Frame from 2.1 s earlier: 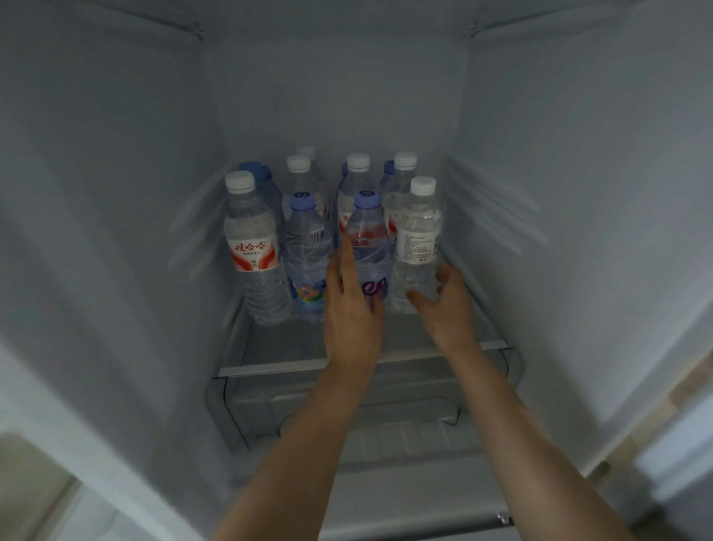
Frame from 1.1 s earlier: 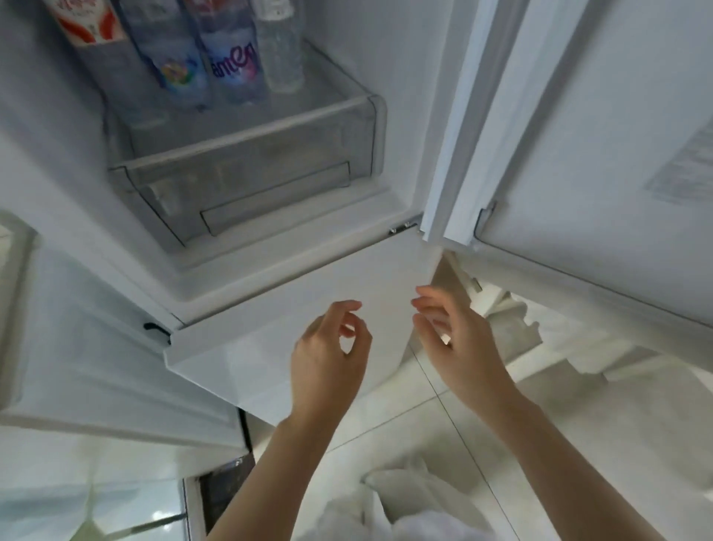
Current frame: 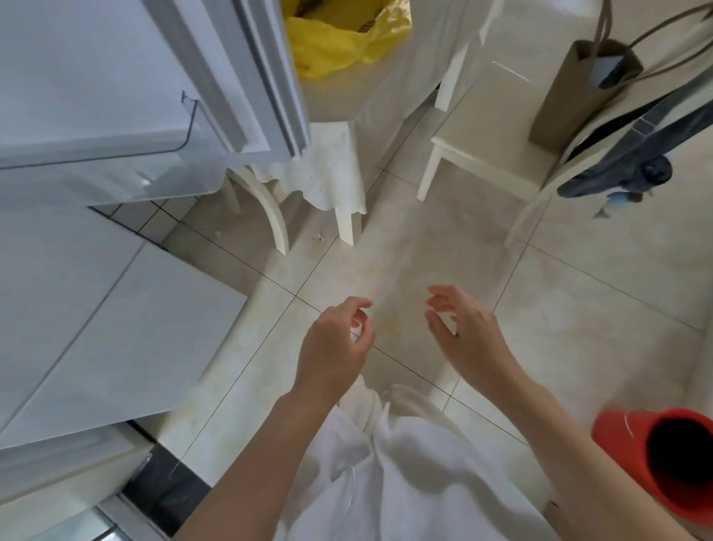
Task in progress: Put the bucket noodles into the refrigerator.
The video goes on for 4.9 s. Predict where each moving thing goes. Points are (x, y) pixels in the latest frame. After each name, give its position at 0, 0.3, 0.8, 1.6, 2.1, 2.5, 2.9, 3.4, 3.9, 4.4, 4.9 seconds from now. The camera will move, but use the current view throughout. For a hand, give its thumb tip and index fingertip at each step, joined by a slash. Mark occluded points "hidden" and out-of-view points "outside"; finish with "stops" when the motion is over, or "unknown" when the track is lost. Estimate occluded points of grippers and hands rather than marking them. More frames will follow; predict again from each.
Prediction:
left hand: (369, 320)/(372, 304) (377, 237)/(379, 228) (403, 101)/(405, 96) (388, 0)/outside outside outside outside outside outside outside outside
right hand: (428, 313)/(427, 291) (453, 224)/(452, 206) (445, 73)/(443, 63) outside outside outside outside outside outside outside outside

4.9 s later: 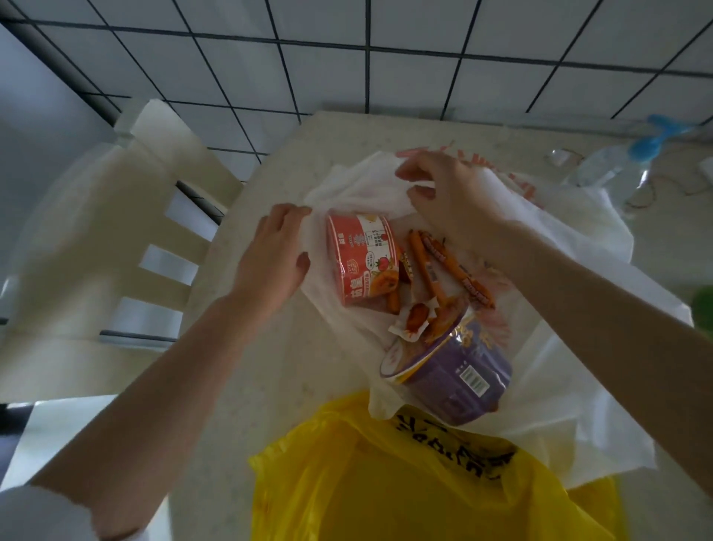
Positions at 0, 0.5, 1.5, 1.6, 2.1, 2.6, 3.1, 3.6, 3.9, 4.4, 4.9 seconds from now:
red instant noodle bucket: (363, 258) (370, 272) (302, 450) (283, 500) outside outside outside outside outside outside outside
purple instant noodle bucket: (449, 366) (423, 381) outside outside outside outside outside outside outside outside outside
left hand: (303, 256)/(305, 207) (361, 247)/(411, 240) outside/(206, 512) outside outside outside unknown
right hand: (417, 187)/(403, 171) (414, 339)/(467, 310) outside outside outside unknown

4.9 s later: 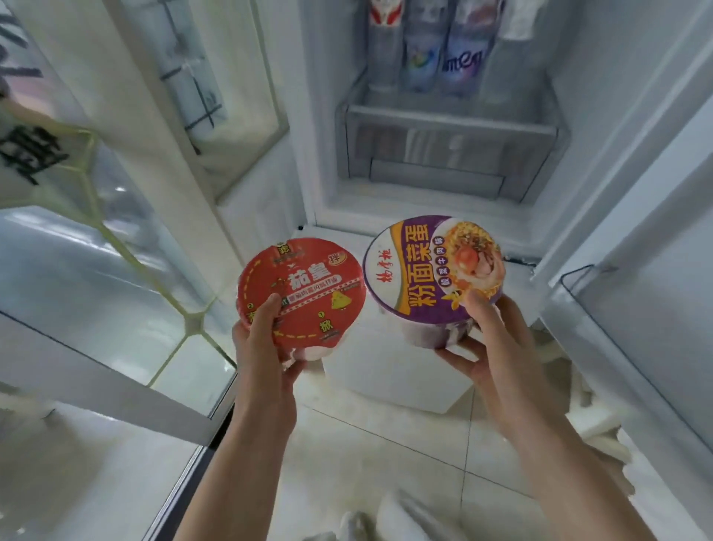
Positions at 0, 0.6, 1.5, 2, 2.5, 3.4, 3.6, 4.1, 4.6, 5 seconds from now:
red instant noodle bucket: (301, 297) (349, 38) outside outside outside outside outside outside outside outside
purple instant noodle bucket: (433, 278) (501, 27) outside outside outside outside outside outside outside outside
left hand: (277, 295)/(270, 294) (330, 51)/(312, 36) outside outside outside outside outside outside outside outside
right hand: (469, 299)/(471, 278) (536, 54)/(525, 63) outside outside outside outside outside outside outside outside

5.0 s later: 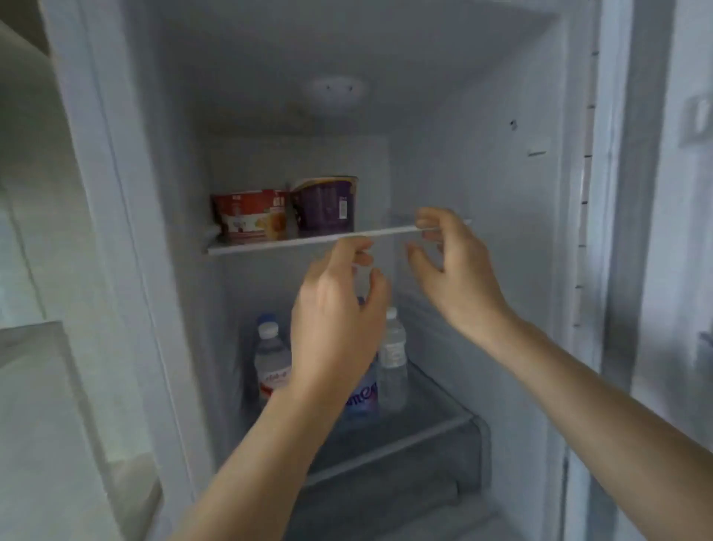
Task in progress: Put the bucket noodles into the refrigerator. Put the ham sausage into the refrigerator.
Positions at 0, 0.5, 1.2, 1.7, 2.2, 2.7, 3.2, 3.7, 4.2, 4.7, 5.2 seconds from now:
bunch of orange ham sausages: hidden hidden hidden hidden outside outside outside outside outside outside (684, 436)
left hand: (375, 268)/(372, 239) outside unknown
right hand: (410, 244)/(420, 214) outside unknown

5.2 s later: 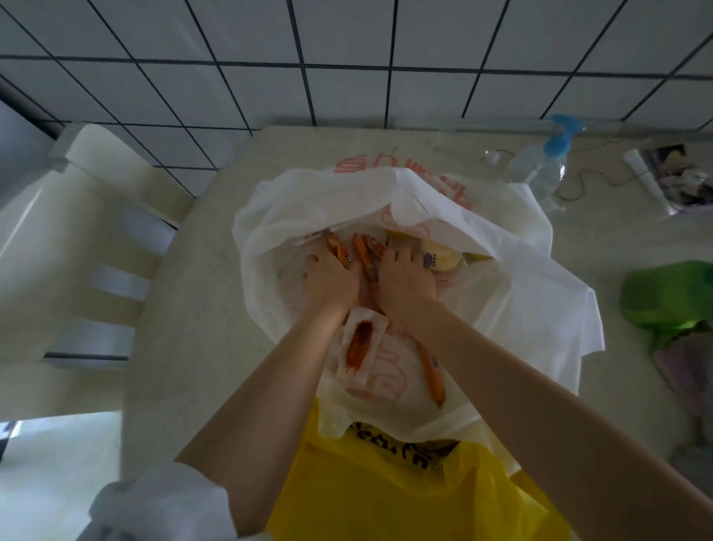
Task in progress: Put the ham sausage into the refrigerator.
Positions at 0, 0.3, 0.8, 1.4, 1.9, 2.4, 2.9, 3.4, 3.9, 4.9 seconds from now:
bunch of orange ham sausages: (372, 262) (368, 267) (405, 274) (415, 328) (416, 333) (412, 332) (410, 326) (323, 528) outside outside
yellow snack packet and sausage bunch: (338, 254) (340, 261) (341, 270) (339, 267) (341, 264) (373, 324) (329, 307) outside outside outside
left hand: (356, 253)/(332, 251) (360, 262)/(334, 250) (357, 261)/(331, 249) (345, 276)/(331, 251) (352, 289)/(346, 288) (386, 338)/(350, 332) (350, 325)/(347, 316) outside outside outside
right hand: (377, 269)/(392, 252) (374, 272)/(386, 252) (400, 285)/(408, 275) (408, 326)/(433, 311) (408, 329)/(430, 325) (415, 336)/(424, 329) (400, 329)/(414, 317) outside/(298, 526) outside outside

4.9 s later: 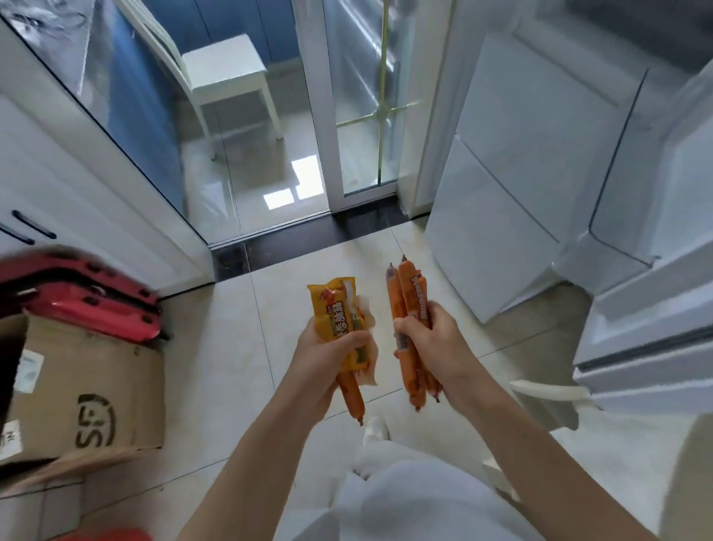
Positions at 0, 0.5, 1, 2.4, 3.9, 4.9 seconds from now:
bunch of orange ham sausages: (413, 330) (409, 213) (462, 91) outside outside outside
yellow snack packet and sausage bunch: (343, 335) (345, 201) (426, 57) outside outside outside
left hand: (369, 328)/(358, 309) (366, 201)/(362, 191) (442, 64)/(445, 55) outside outside outside
right hand: (397, 315)/(398, 310) (398, 201)/(399, 200) (458, 78)/(458, 81) outside outside unknown

